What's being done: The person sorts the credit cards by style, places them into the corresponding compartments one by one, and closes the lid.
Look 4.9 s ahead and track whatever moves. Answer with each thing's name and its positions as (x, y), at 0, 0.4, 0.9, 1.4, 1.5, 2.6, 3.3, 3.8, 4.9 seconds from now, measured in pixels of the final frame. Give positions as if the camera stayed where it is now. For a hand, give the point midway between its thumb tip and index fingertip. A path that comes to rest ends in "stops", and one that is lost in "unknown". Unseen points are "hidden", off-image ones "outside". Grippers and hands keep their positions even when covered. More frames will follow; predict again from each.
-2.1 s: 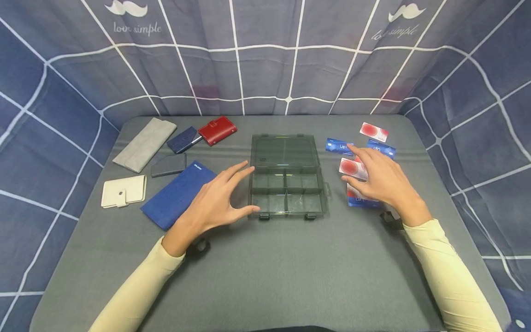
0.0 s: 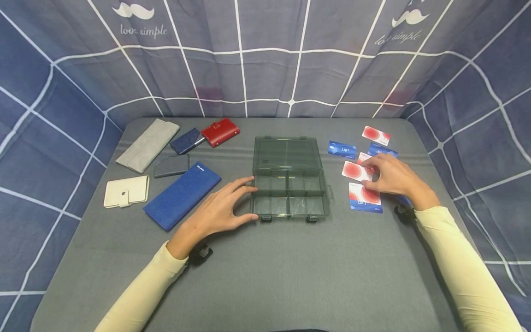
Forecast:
white card with red circle: (357, 172) (355, 172) (341, 168) (323, 177) (322, 177) (304, 180) stops
right hand: (364, 175) (361, 174) (349, 171) (330, 179) (328, 180) (310, 181) (308, 183) (312, 180) (348, 152)

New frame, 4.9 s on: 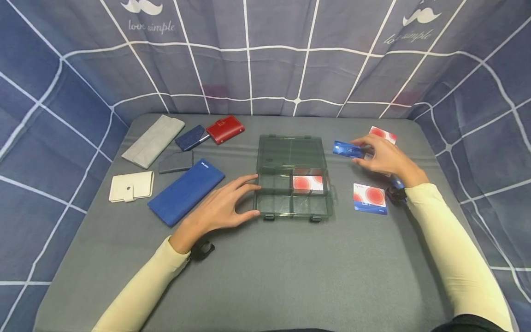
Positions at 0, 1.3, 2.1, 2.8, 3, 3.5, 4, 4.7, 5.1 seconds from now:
blue VIP card: (348, 149) (349, 152) (347, 160) (334, 179) (330, 185) (320, 197) (315, 200) (310, 202) (308, 203)
right hand: (354, 152) (355, 154) (355, 162) (342, 182) (338, 188) (328, 200) (322, 203) (316, 204) (313, 205)

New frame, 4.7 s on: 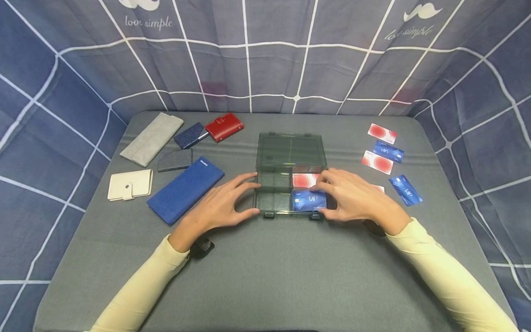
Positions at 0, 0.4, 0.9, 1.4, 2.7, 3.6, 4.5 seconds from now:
right hand: (315, 202) (313, 203) (315, 204) (332, 191) (383, 165) (386, 165) (387, 169)

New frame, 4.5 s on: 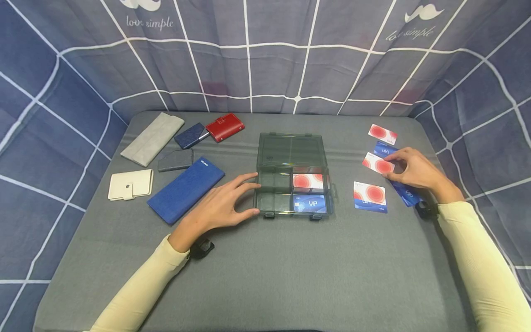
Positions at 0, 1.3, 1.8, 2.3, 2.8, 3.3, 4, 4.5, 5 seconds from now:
white card with red circle: (378, 165) (358, 164) (346, 164) (331, 171) (320, 177) (315, 179) (310, 179) stops
right hand: (388, 170) (368, 167) (355, 168) (340, 174) (329, 179) (321, 179) (318, 181) stops

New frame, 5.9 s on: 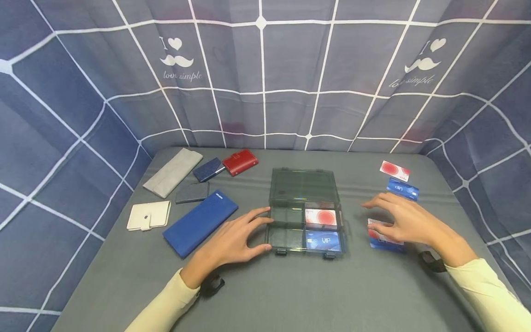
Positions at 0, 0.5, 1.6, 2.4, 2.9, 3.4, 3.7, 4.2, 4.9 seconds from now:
white card with red circle: (382, 232) (384, 231) (383, 229) (363, 216) (327, 209) (303, 208) (294, 210) (288, 211) (284, 211)
right hand: (367, 217) (390, 235) (393, 234) (372, 220) (335, 212) (309, 211) (299, 212) (292, 213) (287, 214)

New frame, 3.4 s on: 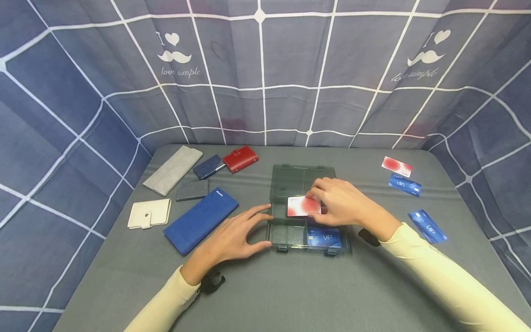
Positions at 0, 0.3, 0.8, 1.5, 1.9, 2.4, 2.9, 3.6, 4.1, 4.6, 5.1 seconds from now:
white card with red circle: (304, 206) (294, 208) (288, 209) stops
right hand: (310, 208) (300, 209) (293, 210) (288, 212) (290, 208) (328, 181) (368, 167) (398, 163) (402, 167) (403, 168) (399, 164)

